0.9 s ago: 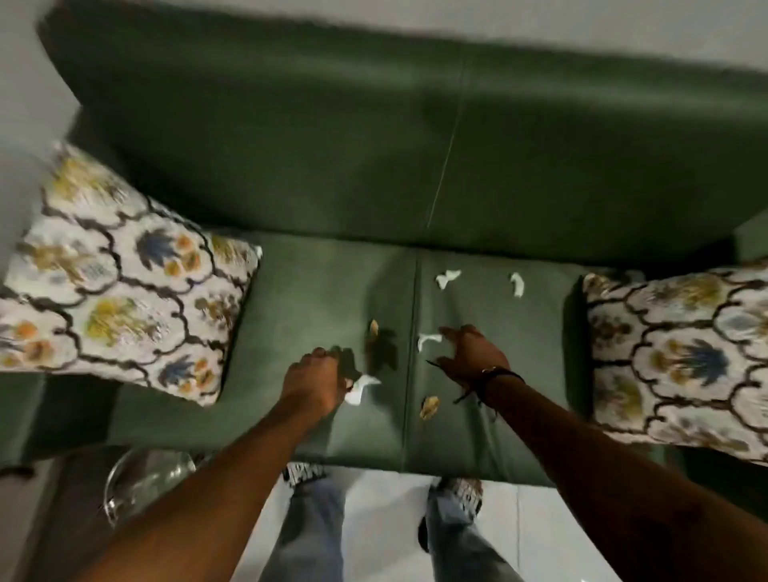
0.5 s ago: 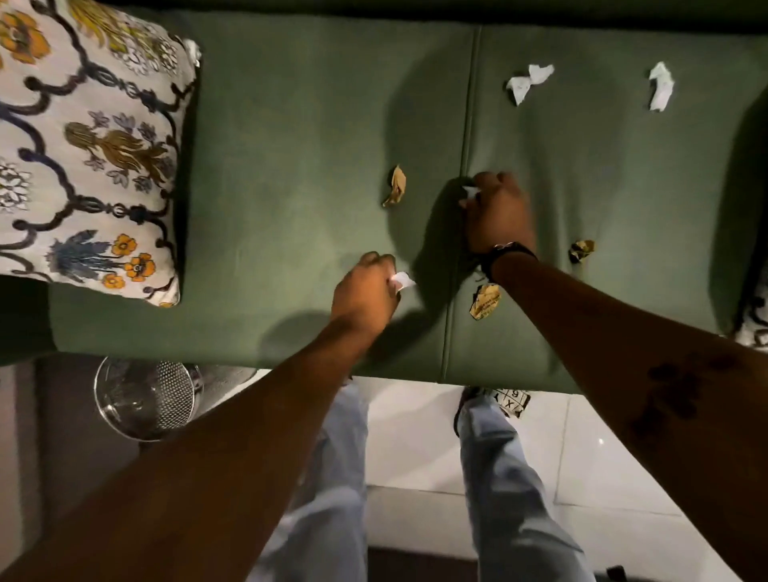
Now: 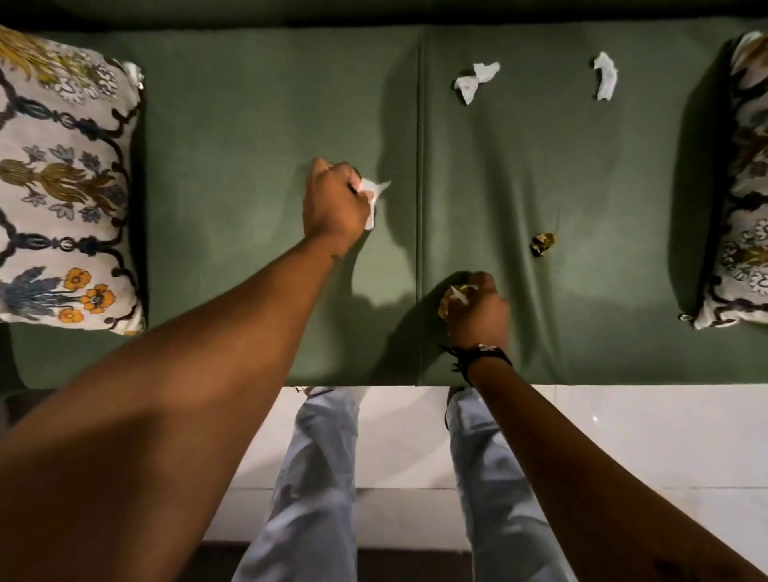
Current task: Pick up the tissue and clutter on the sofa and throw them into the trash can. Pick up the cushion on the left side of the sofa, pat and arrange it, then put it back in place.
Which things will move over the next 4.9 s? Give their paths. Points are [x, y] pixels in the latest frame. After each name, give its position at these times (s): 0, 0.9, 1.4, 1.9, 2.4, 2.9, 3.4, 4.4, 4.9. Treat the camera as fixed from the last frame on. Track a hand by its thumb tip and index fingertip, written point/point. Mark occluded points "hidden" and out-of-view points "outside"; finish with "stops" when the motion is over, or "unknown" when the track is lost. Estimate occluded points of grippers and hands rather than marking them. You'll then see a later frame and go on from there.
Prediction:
crumpled white tissue: [371, 198] [367, 289] [81, 450] hidden hidden hidden hidden hidden hidden
small white tissue scrap: [462, 293] [529, 239] [122, 426] hidden hidden hidden hidden hidden hidden
twisted white tissue: [475, 80] [475, 80] [475, 80] [475, 80] [475, 80] [439, 114] hidden hidden hidden
white tissue strip: [605, 76] [605, 76] [605, 76] [605, 76] [605, 76] [520, 112] hidden hidden hidden
floral cushion: [62, 180] [62, 180] [62, 180] [62, 180] [62, 180] [62, 180] [62, 180] outside outside
left hand: [362, 192]/[359, 190] [354, 285]/[350, 297] [89, 445]/[76, 455] [78, 430]/[86, 425] [417, 116]/[398, 103] [424, 130]/[431, 132] [109, 446]/[104, 449] outside outside
right hand: [459, 294]/[465, 277] [515, 236]/[516, 241] [118, 431]/[112, 440] [159, 417]/[147, 422] [536, 100]/[548, 90] [538, 122]/[530, 125] [126, 421]/[129, 417] outside outside

